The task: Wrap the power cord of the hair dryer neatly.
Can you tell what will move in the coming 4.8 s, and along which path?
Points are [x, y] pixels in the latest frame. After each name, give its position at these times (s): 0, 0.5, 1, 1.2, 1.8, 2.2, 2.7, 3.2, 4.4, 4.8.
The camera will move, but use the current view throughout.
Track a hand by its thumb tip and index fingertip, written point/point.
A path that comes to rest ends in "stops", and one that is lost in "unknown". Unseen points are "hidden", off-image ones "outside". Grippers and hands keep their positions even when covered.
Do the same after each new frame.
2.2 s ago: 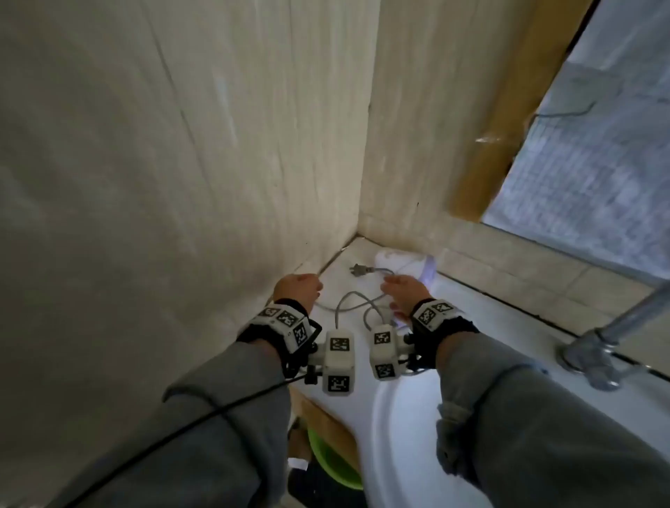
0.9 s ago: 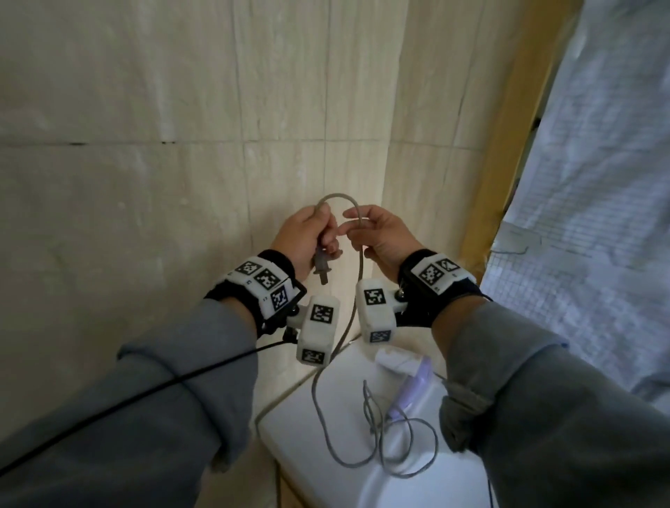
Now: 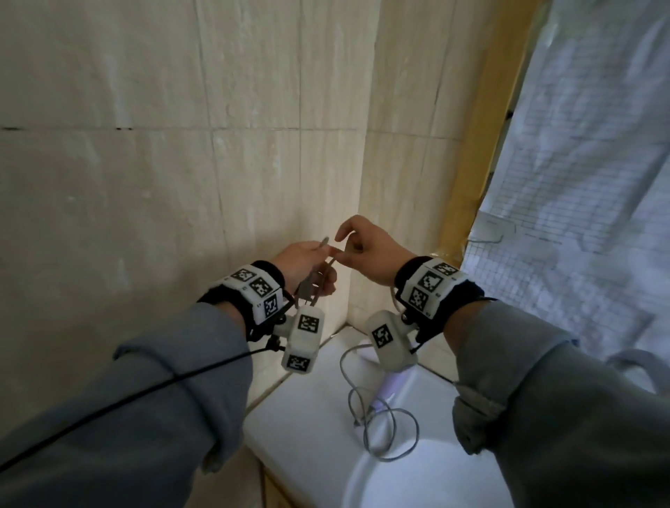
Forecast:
gray power cord: [349, 361] [357, 306] [344, 230] [336, 230] [319, 225] [323, 217] [337, 254] [367, 269] [321, 227] [351, 241]
left hand: [330, 243]/[339, 257] [346, 230]/[329, 257] [282, 191]/[288, 215] [270, 179]/[287, 197] [334, 206]/[343, 225] [348, 223]/[349, 240] [336, 224]/[339, 268] [359, 231]/[357, 254] [320, 187]/[327, 189] [360, 228]/[370, 236]
right hand: [335, 251]/[339, 240] [348, 231]/[361, 263] [386, 255]/[383, 284] [374, 271]/[370, 297] [346, 261]/[343, 262] [343, 261]/[356, 246] [366, 237]/[368, 239] [374, 222]/[377, 248] [375, 278]/[371, 286] [344, 288]/[342, 287]

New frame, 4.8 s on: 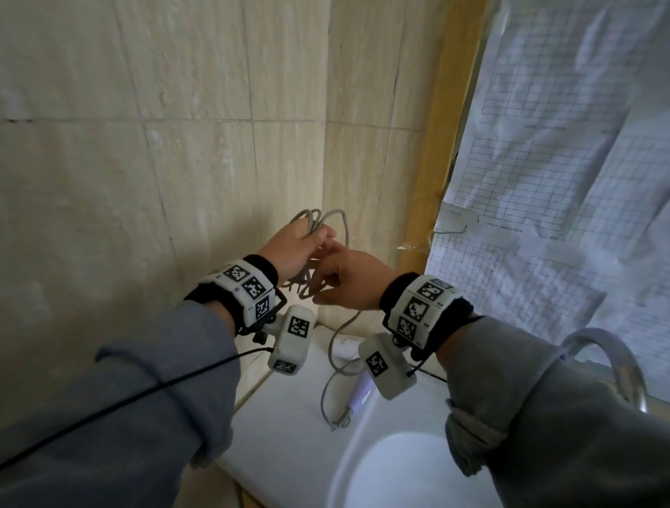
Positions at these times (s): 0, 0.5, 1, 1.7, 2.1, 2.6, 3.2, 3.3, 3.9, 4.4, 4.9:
white and purple hair dryer: [363, 379] [363, 379] [363, 379] [363, 379] [363, 379] [363, 379] [363, 379] [363, 379] [364, 397] [336, 407] [333, 404]
gray power cord: [316, 241] [326, 280] [338, 279] [309, 227] [282, 217] [304, 242] [338, 301] [338, 297] [322, 234] [303, 243] [296, 263]
left hand: [325, 226]/[336, 234] [332, 238]/[331, 258] [330, 227]/[322, 250] [277, 183]/[278, 205] [289, 191]/[290, 207] [319, 229]/[320, 243] [349, 280]/[337, 289] [343, 263]/[346, 277] [295, 191]/[288, 213] [293, 215]/[292, 227] [312, 263]/[308, 269]
right hand: [312, 292]/[310, 290] [322, 238]/[324, 218] [335, 242]/[342, 248] [333, 289]/[338, 305] [346, 283]/[342, 281] [322, 270]/[324, 276] [336, 290]/[341, 288] [333, 274]/[339, 283] [339, 299]/[342, 308] [345, 315]/[334, 316] [328, 320]/[315, 321]

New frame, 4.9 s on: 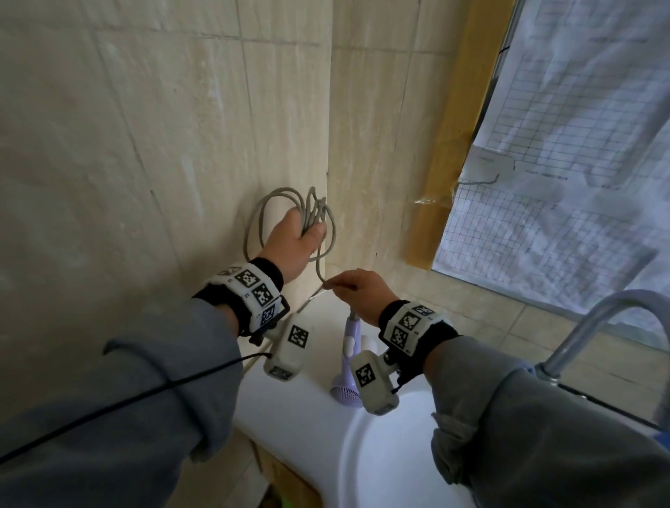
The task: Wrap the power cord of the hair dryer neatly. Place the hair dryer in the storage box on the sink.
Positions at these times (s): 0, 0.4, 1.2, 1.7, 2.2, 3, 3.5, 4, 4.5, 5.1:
white and purple hair dryer: [348, 373] [346, 376] [344, 362] [323, 361] [323, 373] [324, 372] [333, 369] [328, 330] [324, 305] [396, 252]
gray power cord: [301, 220] [318, 252] [306, 244] [312, 219] [315, 232] [317, 225] [310, 226] [314, 239] [300, 260] [341, 283]
left hand: [320, 219]/[315, 227] [338, 270]/[325, 270] [314, 235]/[310, 244] [302, 189]/[288, 207] [307, 189]/[286, 211] [343, 259]/[339, 268] [334, 235]/[323, 243] [335, 234]/[325, 249] [320, 265]/[317, 277] [361, 281]/[357, 303]
right hand: [338, 283]/[324, 283] [342, 301]/[327, 290] [350, 281]/[345, 280] [346, 227]/[345, 199] [317, 213]/[322, 212] [308, 187]/[321, 201] [347, 237]/[342, 269] unknown

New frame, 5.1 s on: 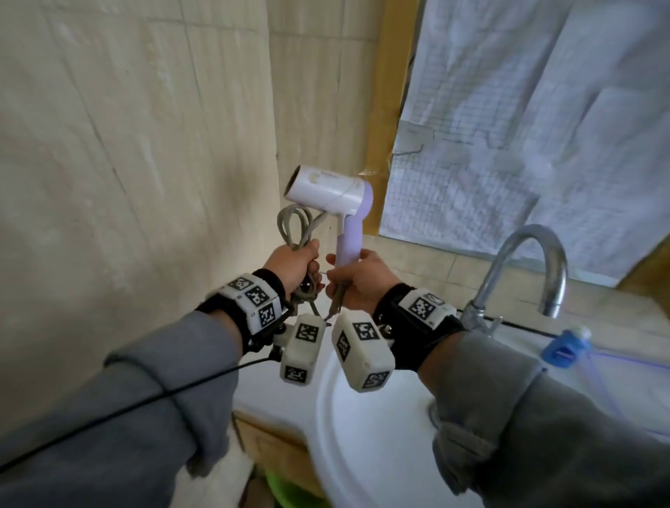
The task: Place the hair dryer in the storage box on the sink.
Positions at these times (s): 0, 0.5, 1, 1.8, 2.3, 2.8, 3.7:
white and purple hair dryer: [340, 203] [558, 205] outside outside outside outside hidden
gray power cord: [299, 243] [619, 345] hidden outside outside outside outside
left hand: [316, 241]/[315, 258] [518, 282]/[531, 319] outside outside unknown
right hand: [331, 281]/[340, 251] [515, 320]/[521, 292] outside unknown

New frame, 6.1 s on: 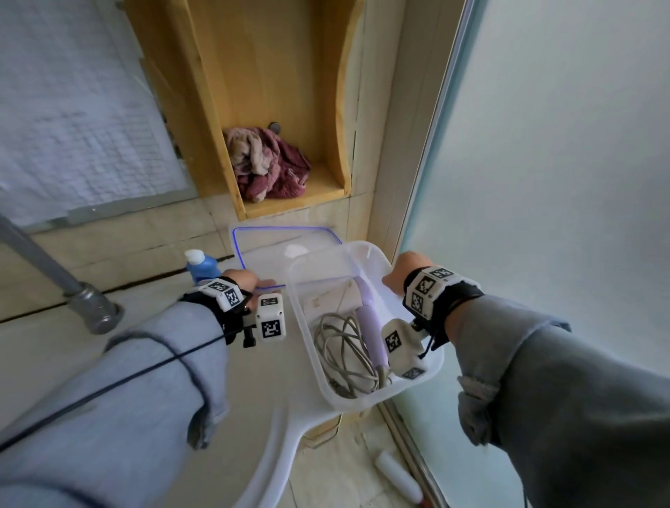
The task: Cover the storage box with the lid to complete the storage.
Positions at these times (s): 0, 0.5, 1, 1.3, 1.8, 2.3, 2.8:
clear plastic storage box: [354, 327] [392, 359] [374, 355] [355, 346] [353, 354] [361, 357] [332, 295]
clear lid with blue rim: hidden [272, 266] [295, 280] [317, 283] [334, 284] [338, 301] [318, 260]
right hand: [390, 276]/[397, 278] [413, 308]/[426, 314] [398, 307]/[399, 303] [378, 289]/[379, 291] [368, 288]/[378, 267] [377, 315]/[395, 325] [352, 271]/[367, 286]

